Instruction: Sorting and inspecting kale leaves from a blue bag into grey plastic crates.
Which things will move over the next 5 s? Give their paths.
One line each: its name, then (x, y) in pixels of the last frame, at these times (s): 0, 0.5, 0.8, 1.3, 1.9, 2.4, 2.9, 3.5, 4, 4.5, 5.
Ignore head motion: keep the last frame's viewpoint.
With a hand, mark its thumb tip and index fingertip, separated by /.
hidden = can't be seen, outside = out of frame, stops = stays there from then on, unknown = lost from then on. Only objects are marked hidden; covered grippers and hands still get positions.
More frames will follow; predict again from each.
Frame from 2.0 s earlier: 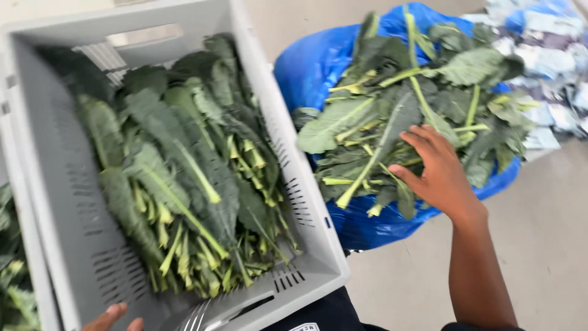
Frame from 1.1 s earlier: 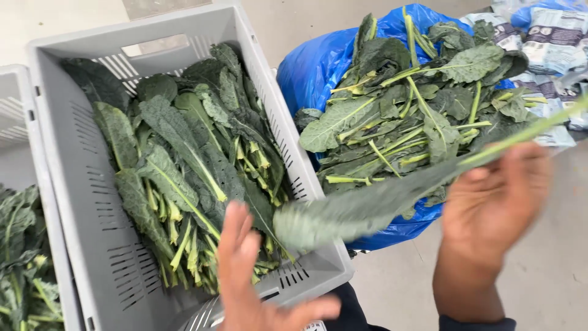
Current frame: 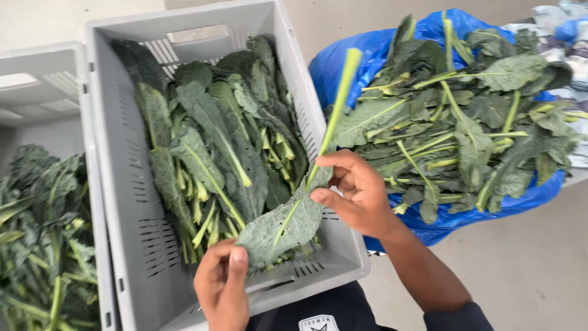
kale leaf with holes and long thick stem: (292, 210) (247, 204) stops
broad pale kale leaf: (367, 121) (367, 121) (367, 121) (484, 73) (292, 176) (206, 170) stops
bunch of kale leaves: hidden hidden hidden hidden (379, 192) (379, 192) (404, 171) (440, 168) (515, 109) (547, 123) (476, 120)
left hand: (247, 254)/(247, 251) (180, 272)/(141, 270) (197, 279)/(174, 278) (251, 270)/(244, 270) (291, 243)/(289, 229) (235, 259)/(203, 231) (249, 265)/(234, 234) (249, 265)/(235, 232) (246, 270)/(228, 238) stops
right hand: (317, 194)/(320, 164) (294, 167)/(290, 138) (384, 131)/(375, 112) (493, 71)/(493, 86) (324, 142)/(315, 127) (427, 140)/(430, 126) (376, 186)/(372, 161) (391, 159)/(407, 144) outside/(583, 45) (567, 58)/(562, 52) (509, 96)/(531, 106)

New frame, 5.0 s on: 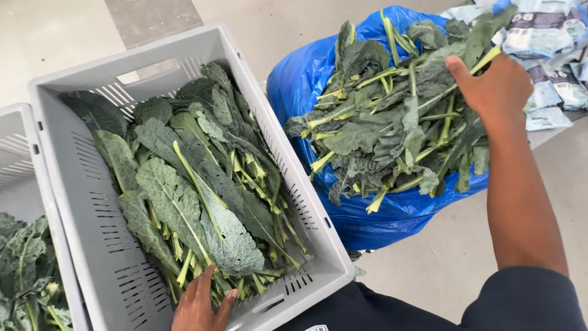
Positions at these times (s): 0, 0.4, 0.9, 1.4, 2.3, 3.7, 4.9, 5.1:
bunch of kale leaves: (427, 97) (410, 106) hidden hidden hidden hidden hidden hidden
curled kale leaf with thin stem: hidden (395, 129) (359, 66) (220, 195) (207, 184) (190, 190) stops
flat kale leaf with white midrib: hidden hidden hidden hidden hidden (261, 182) (155, 188) (160, 189)
left hand: (232, 291)/(209, 262) (232, 288)/(207, 259) (246, 277)/(212, 250) (232, 212)/(226, 207) (221, 201)/(217, 189) (245, 241)/(223, 209) (156, 206)/(138, 185) (168, 200)/(142, 179)
right hand: (452, 68)/(476, 74) (415, 122)/(399, 113) (397, 85)/(398, 49) (247, 214)/(243, 188) (230, 232)/(211, 209) (264, 187)/(276, 176) (210, 219)/(205, 201) (209, 210)/(211, 197)

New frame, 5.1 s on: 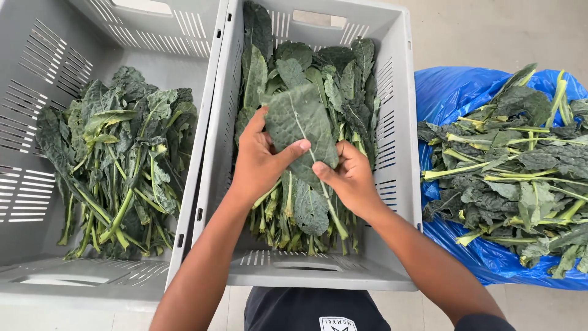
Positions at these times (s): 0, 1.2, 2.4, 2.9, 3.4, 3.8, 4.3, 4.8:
flat kale leaf with white midrib: (301, 131) (277, 141) stops
long dark crinkled kale leaf: hidden (487, 193) outside outside (523, 139) (399, 103) (423, 123) (408, 146)
green kale leaf with slender stem: hidden hidden hidden hidden (477, 137) (513, 176) (535, 165) (535, 165)
left hand: (305, 143)/(292, 114) (319, 193)/(312, 151) (318, 191)/(308, 152) (324, 184)/(309, 149) (403, 237)/(411, 228) (362, 194)/(377, 189) (375, 217)/(371, 204) (363, 188)/(353, 187)
right hand: (316, 170)/(319, 161) (457, 203)/(444, 188) outside outside (565, 142)/(559, 133) (538, 169)/(575, 153) (411, 163)/(413, 146) (377, 173)/(379, 156)

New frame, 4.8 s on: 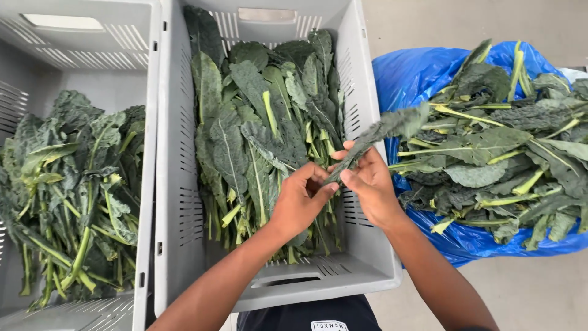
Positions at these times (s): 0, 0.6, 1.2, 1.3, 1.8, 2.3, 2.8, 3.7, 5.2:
long dark crinkled kale leaf: (375, 136) (339, 156) (328, 162) (329, 162) (333, 161) (334, 174) (339, 177) (305, 150) (335, 138)
green kale leaf with slender stem: (473, 147) (473, 147) (473, 147) (473, 147) (473, 147) (473, 147) (473, 147) (473, 147) (453, 178)
left hand: (334, 185)/(324, 185) (335, 176)/(331, 165) (303, 155)/(310, 162) (306, 159)/(300, 152) (326, 170)/(326, 166) (323, 167)/(322, 165) (323, 167)/(322, 155) (310, 155)/(288, 133) (337, 188)/(335, 169)
right hand: (347, 168)/(347, 150) (346, 176)/(338, 163) (355, 142)/(343, 148) (351, 145)/(346, 148) (342, 163)/(348, 144) (349, 159)/(348, 142) (358, 160)/(356, 157) (320, 175)/(333, 162) (401, 201)/(394, 192)

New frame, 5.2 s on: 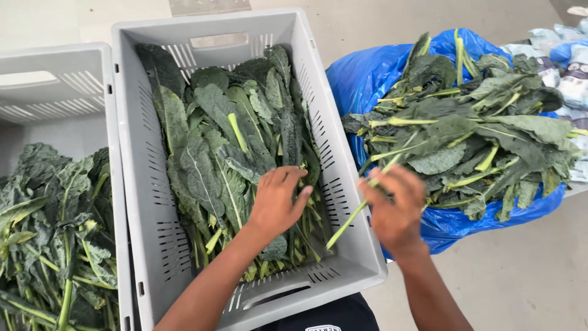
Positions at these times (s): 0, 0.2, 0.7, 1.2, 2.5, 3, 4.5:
green kale leaf with slender stem: (390, 165) (319, 206) (318, 229) (319, 219) (234, 174) stops
left hand: (307, 190)/(303, 172) (311, 188)/(320, 186) (311, 196)/(316, 184) (328, 224)/(325, 201) (263, 194)/(262, 166) (238, 204)/(235, 192) (242, 194)/(232, 180)
right hand: (366, 193)/(357, 186) (309, 246)/(299, 238) (333, 215)/(326, 199) (337, 208)/(337, 192) (376, 204)/(384, 201) (404, 238)/(411, 239) (423, 191)/(406, 169)

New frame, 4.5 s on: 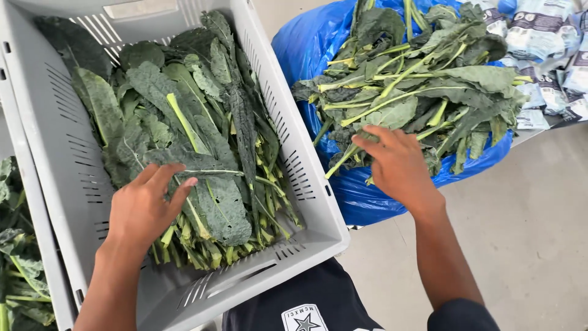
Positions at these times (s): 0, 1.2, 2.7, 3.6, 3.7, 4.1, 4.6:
light green pointed kale leaf: (388, 117) (318, 161) outside hidden hidden hidden outside
small kale leaf with long thin stem: hidden hidden hidden (368, 139) (367, 144) (364, 119) (192, 204)
left hand: (192, 183)/(178, 169) (234, 200)/(222, 169) outside (174, 290)/(152, 280) (196, 287)/(179, 273) (259, 284)/(250, 246) (199, 205)/(190, 185)
right hand: (382, 156)/(362, 135) (393, 138)/(387, 133) (280, 233)/(270, 210) (363, 166)/(346, 147) (359, 170)/(347, 156) (336, 221)/(340, 227) (314, 281)/(314, 281)

